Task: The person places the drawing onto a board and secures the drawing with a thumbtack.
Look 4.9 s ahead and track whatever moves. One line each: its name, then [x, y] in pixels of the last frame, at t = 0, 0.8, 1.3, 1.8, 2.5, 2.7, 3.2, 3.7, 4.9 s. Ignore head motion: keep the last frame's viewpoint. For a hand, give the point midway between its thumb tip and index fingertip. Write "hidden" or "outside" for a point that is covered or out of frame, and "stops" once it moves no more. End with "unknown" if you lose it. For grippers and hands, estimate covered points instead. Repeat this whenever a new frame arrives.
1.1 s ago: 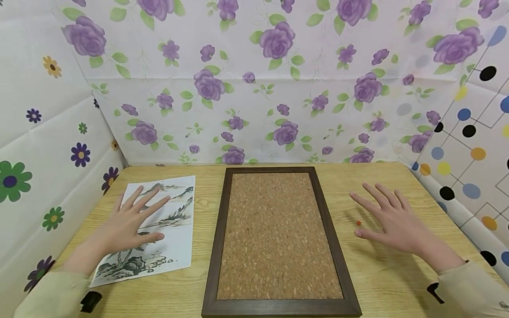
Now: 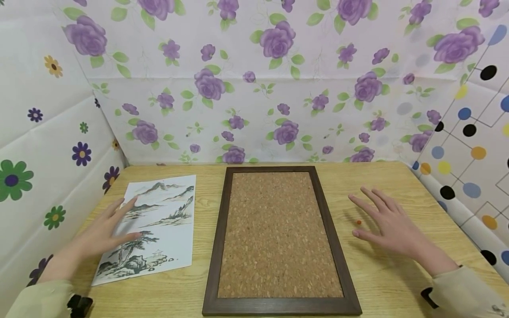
ink landscape drawing on white paper: [154, 223] [155, 223] [155, 224] [155, 224] [157, 224] [159, 224] [162, 223] [167, 220] [165, 201]
left hand: [139, 212] [130, 218] [125, 223] [118, 226] [117, 228] [118, 229] [122, 228] [126, 225] [124, 204]

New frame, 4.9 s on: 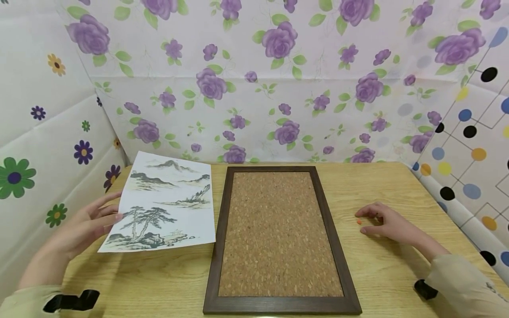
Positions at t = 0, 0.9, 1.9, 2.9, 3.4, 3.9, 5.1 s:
ink landscape drawing on white paper: [167, 200] [209, 194] [250, 208] [274, 224] [277, 227] stops
left hand: [126, 202] [172, 197] [210, 209] [234, 220] [238, 223] stops

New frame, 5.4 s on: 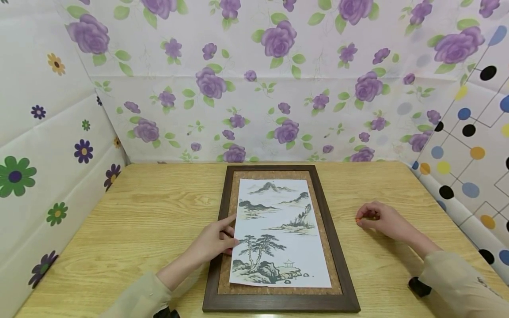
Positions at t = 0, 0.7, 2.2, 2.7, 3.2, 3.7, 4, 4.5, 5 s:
small orange thumbtack: [359, 220] [358, 220] [312, 188] [289, 182] [278, 178] hidden hidden hidden hidden
right hand: [351, 219] [352, 219] [308, 189] [286, 183] [276, 178] [271, 180] stops

